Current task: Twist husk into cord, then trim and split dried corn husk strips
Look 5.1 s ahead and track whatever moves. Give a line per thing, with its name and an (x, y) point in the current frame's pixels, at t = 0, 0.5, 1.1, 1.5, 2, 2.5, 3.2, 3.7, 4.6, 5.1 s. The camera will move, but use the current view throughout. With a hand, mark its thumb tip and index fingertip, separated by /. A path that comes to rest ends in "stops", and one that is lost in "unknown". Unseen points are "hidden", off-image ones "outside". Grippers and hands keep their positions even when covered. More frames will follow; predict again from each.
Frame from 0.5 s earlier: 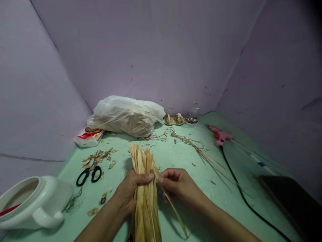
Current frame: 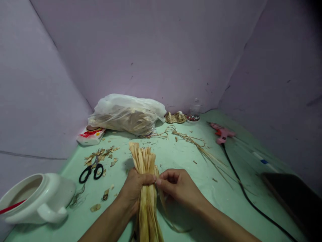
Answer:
small bunch of thin split husk strips: (163, 200) (161, 201) (163, 201) (181, 185) (210, 167) (174, 186) (177, 185) (181, 181) (175, 180) (175, 182)
left hand: (158, 179)/(156, 171) (159, 183)/(159, 171) (158, 186)/(160, 177) (153, 180)/(153, 176) (153, 178)/(151, 171) (157, 178)/(157, 170) (158, 179)/(161, 167) (150, 178)/(152, 174) (159, 176)/(157, 173) (159, 179)/(157, 173)
right hand: (154, 179)/(159, 184) (158, 182)/(161, 185) (162, 186)/(163, 187) (176, 160)/(179, 163) (209, 140)/(206, 139) (163, 168)/(167, 172) (162, 166)/(169, 171) (169, 162)/(175, 167) (155, 177)/(163, 181) (156, 177)/(162, 181)

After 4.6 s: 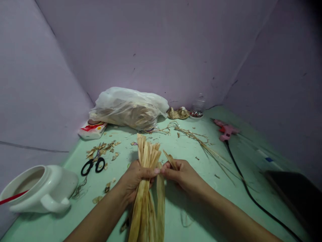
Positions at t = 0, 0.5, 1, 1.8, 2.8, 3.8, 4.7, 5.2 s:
large bundle of dried corn husks: (146, 186) (146, 186) (146, 187) (139, 184) (144, 189) (137, 182) (149, 184) (148, 185)
small bunch of thin split husk strips: (178, 175) (177, 177) (178, 178) (270, 135) (174, 178) (240, 140) (178, 173) (179, 174)
left hand: (161, 171)/(159, 168) (161, 174)/(159, 168) (161, 175)/(160, 169) (155, 168)/(150, 164) (159, 177)/(161, 169) (152, 166)/(148, 162) (163, 172)/(163, 163) (163, 169)/(161, 165)
right hand: (157, 172)/(165, 175) (158, 172)/(165, 176) (161, 175)/(168, 177) (275, 107)/(256, 117) (161, 179)/(162, 179) (209, 132)/(207, 136) (161, 159)/(168, 169) (160, 165)/(165, 168)

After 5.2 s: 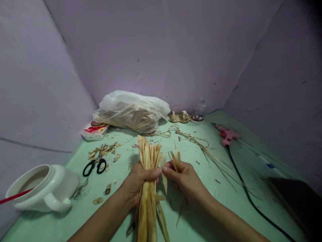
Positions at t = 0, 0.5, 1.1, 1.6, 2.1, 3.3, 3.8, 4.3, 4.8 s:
small bunch of thin split husk strips: (180, 177) (179, 180) (174, 180) (185, 173) (234, 152) (181, 183) (182, 182) (179, 183) (182, 178)
left hand: (163, 172)/(162, 167) (165, 178)/(166, 161) (163, 178)/(165, 167) (156, 169)/(153, 167) (156, 167)/(152, 165) (160, 165)/(163, 165) (157, 166)/(156, 168) (161, 169)/(158, 168) (160, 172)/(159, 164)
right hand: (161, 167)/(166, 171) (160, 170)/(164, 177) (158, 170)/(168, 182) (175, 152)/(177, 159) (202, 140)/(205, 147) (162, 170)/(165, 173) (164, 171)/(169, 173) (160, 173)/(160, 177) (166, 165)/(171, 170)

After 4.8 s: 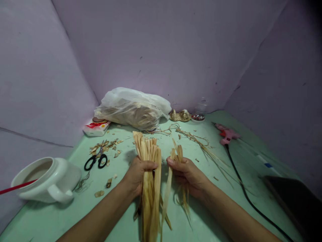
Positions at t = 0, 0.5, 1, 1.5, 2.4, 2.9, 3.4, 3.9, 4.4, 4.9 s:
large bundle of dried corn husks: (150, 182) (153, 184) (152, 185) (152, 184) (148, 182) (143, 178) (147, 180) (149, 180) (152, 182) (153, 182)
small bunch of thin split husk strips: (182, 173) (180, 175) (182, 175) (181, 175) (181, 172) (202, 159) (227, 142) (179, 169) (182, 174) (182, 175)
left hand: (160, 167)/(159, 160) (168, 168)/(168, 163) (166, 175)/(167, 161) (164, 173)/(164, 163) (161, 168)/(159, 163) (156, 161)/(151, 159) (160, 165)/(156, 162) (164, 163)/(160, 161) (167, 169)/(168, 157) (166, 167)/(166, 155)
right hand: (166, 160)/(171, 166) (161, 166)/(165, 169) (161, 166)/(166, 169) (162, 169)/(167, 174) (178, 163)/(173, 165) unknown

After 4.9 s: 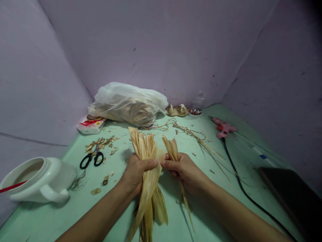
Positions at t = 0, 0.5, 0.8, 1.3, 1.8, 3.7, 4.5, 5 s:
large bundle of dried corn husks: (148, 178) (151, 181) (150, 181) (146, 177) (146, 176) (146, 172) (152, 175) (150, 176)
small bunch of thin split husk strips: (178, 169) (176, 171) (175, 171) (186, 160) (256, 135) hidden (173, 166) (178, 162)
left hand: (161, 163)/(162, 150) (162, 167)/(162, 154) (162, 166)/(163, 154) (156, 159)/(154, 158) (155, 159)/(152, 153) (155, 156)/(151, 156) (161, 164)/(161, 153) (159, 165)/(162, 156)
right hand: (160, 163)/(165, 164) (159, 168)/(163, 167) (161, 168)/(167, 167) (182, 155)/(174, 148) (231, 127)/(215, 127) unknown

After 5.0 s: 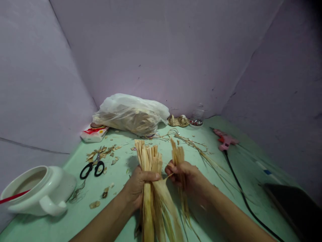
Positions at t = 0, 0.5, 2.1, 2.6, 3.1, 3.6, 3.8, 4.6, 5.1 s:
small bunch of thin split husk strips: (181, 176) (253, 159) (264, 152) (180, 178) (177, 180) (186, 166) (232, 157) (177, 180) (179, 179)
left hand: (161, 178)/(165, 169) (160, 173)/(156, 167) (159, 175)/(155, 169) (163, 180)/(165, 165) (163, 178)/(163, 168) (156, 174)/(153, 171) (156, 173)/(153, 173) (165, 181)/(165, 167) (164, 178)/(164, 167)
right hand: (174, 171)/(174, 172) (239, 136)/(219, 143) (245, 131)/(229, 139) (160, 171)/(166, 176) (161, 176)/(165, 179) (179, 158)/(178, 161) (223, 139)/(225, 143) (159, 172)/(165, 175) (161, 173)/(167, 176)

